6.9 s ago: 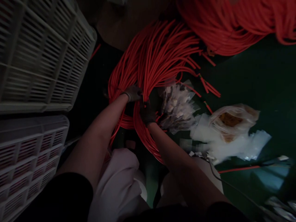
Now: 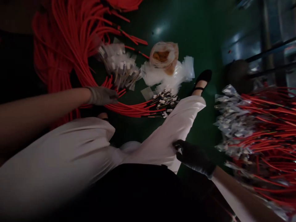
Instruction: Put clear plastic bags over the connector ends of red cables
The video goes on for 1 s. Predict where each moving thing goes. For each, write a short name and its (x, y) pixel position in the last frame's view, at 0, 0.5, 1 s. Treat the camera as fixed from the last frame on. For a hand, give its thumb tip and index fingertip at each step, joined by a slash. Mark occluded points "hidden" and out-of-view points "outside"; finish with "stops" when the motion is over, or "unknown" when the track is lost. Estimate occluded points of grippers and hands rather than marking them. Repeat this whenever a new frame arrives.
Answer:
bundle of red cables with bare connectors: (95, 93) (90, 88) (103, 100)
left hand: (116, 101)/(115, 96) (111, 112)/(110, 114) (132, 131)/(132, 131)
right hand: (178, 152)/(173, 146) (171, 152)/(168, 150) (154, 112)/(152, 108)

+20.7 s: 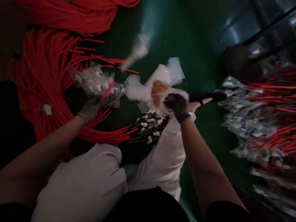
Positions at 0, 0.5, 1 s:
bundle of red cables with bare connectors: (72, 123) (81, 130) (85, 121)
small clear plastic bag: (140, 47) (107, 49) (107, 49)
left hand: (107, 101)/(110, 102) (130, 129)/(127, 131) (153, 132)/(146, 133)
right hand: (166, 97)/(164, 96) (143, 94)/(142, 92) (165, 119)/(166, 120)

